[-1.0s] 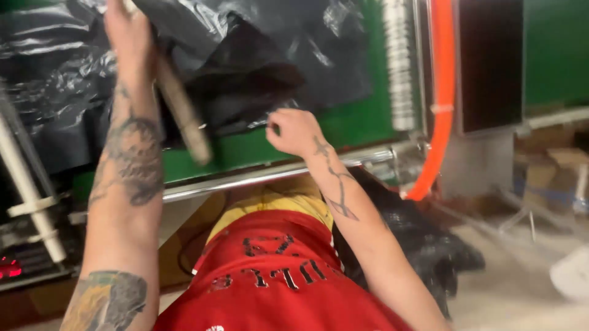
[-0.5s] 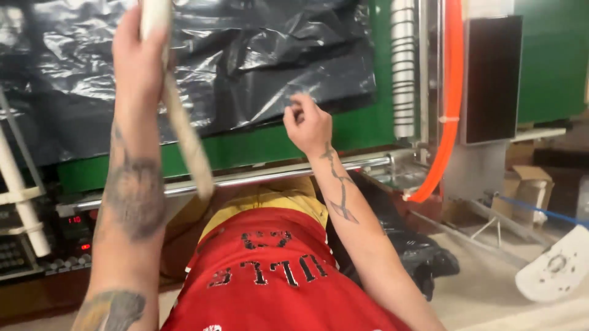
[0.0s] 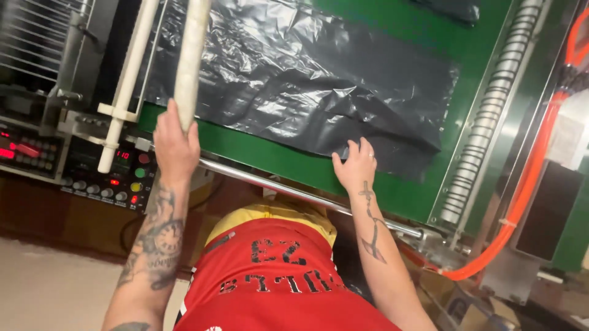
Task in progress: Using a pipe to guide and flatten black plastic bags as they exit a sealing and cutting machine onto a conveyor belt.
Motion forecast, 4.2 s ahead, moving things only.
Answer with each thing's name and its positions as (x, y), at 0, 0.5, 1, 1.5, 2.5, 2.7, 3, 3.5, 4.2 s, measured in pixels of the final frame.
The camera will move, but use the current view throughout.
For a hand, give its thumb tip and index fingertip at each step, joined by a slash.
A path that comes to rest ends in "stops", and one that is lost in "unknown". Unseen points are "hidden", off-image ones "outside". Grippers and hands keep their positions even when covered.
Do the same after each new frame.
white wrapped pipe: (190, 60) (209, 2) (354, 110) (226, 69) (329, 151) (367, 109) (295, 60) (134, 18) (338, 169)
black plastic bag: (299, 87) (360, 102) hidden hidden hidden hidden hidden hidden hidden
black plastic bag: hidden (238, 54) (288, 78) (288, 87) hidden hidden hidden hidden hidden
left hand: (196, 122)/(174, 100) (217, 13)/outside (402, 58)/(396, 49) (222, 136)/(204, 113) (376, 56)/(374, 46) (412, 54)/(413, 54) (295, 60)/(294, 39) (161, 47)/(116, 4) (405, 58)/(394, 48)
right hand: (336, 156)/(351, 143) (340, 154)/(346, 149) (341, 163)/(342, 161) (337, 155)/(350, 136) (350, 161)/(352, 158) (335, 167)/(340, 169) (348, 153)/(351, 148) (342, 158)/(356, 145) (343, 170)/(353, 159)

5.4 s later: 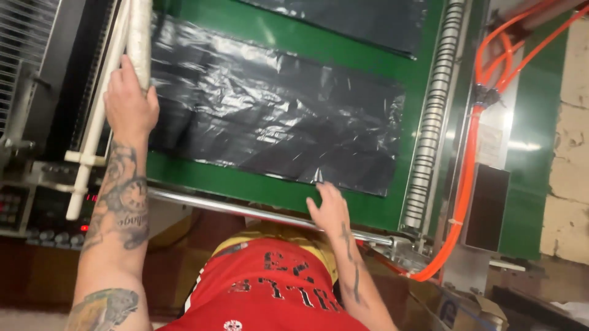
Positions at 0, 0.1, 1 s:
white wrapped pipe: (139, 44) (164, 29) (313, 98)
black plastic bag: (170, 87) (210, 94) (220, 106)
left hand: (154, 87)/(124, 56) (176, 72)/(153, 40) (302, 132)/(295, 102)
right hand: (310, 198)/(318, 184) (314, 205)/(318, 200) (287, 202)/(297, 185)

